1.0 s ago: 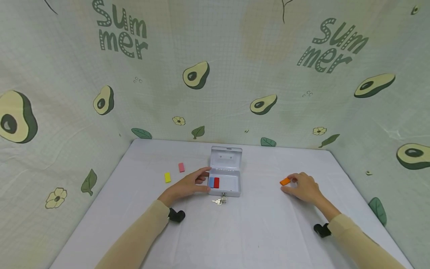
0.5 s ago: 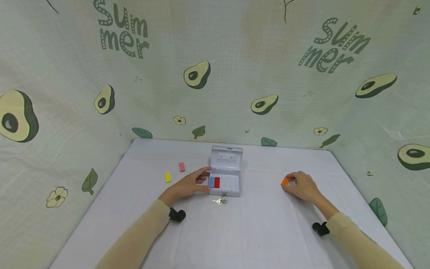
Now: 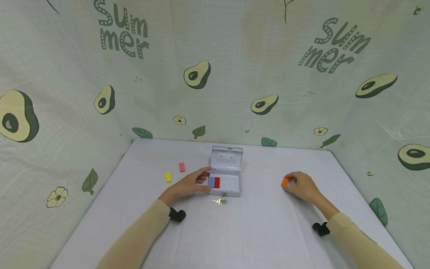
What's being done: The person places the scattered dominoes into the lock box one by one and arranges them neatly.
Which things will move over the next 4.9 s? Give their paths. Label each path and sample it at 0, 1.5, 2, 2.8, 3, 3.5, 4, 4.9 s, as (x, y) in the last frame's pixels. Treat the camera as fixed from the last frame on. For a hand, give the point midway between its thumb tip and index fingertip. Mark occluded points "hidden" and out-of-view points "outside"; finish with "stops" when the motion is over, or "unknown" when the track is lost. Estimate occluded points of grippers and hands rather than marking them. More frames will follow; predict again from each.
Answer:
orange domino: (286, 182) (272, 180) (268, 180) (260, 177) (258, 176) (252, 176) (249, 176) (240, 175)
right hand: (288, 185) (275, 183) (269, 182) (262, 179) (260, 179) (253, 178) (249, 179) (241, 178)

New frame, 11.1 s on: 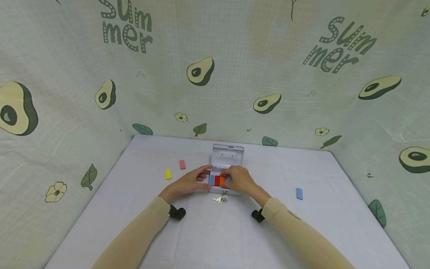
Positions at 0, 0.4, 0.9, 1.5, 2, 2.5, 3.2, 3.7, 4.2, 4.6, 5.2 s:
right hand: (221, 184) (221, 183) (222, 183) (222, 182) (222, 181) (225, 182) (241, 186) (256, 188) (268, 190) (278, 191) (290, 193)

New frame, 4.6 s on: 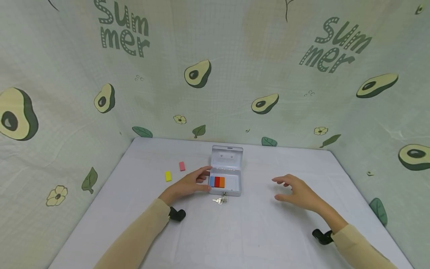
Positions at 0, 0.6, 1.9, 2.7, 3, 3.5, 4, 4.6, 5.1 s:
light blue domino: (298, 193) (298, 193) (300, 194) (300, 193) (300, 194) (298, 194) (293, 192) (285, 189) (277, 185)
right hand: (277, 191) (289, 193) (300, 198) (302, 198) (302, 198) (301, 197) (295, 195) (287, 192) (279, 188)

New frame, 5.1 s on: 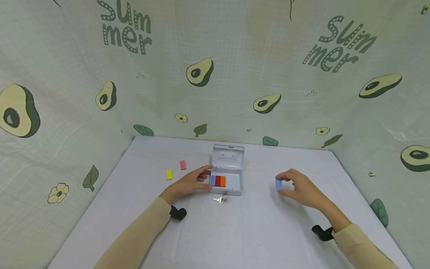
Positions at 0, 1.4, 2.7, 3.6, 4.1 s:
light blue domino: (279, 185) (262, 180) (241, 177) (235, 177) (233, 177)
right hand: (281, 187) (264, 183) (242, 180) (235, 180) (233, 180)

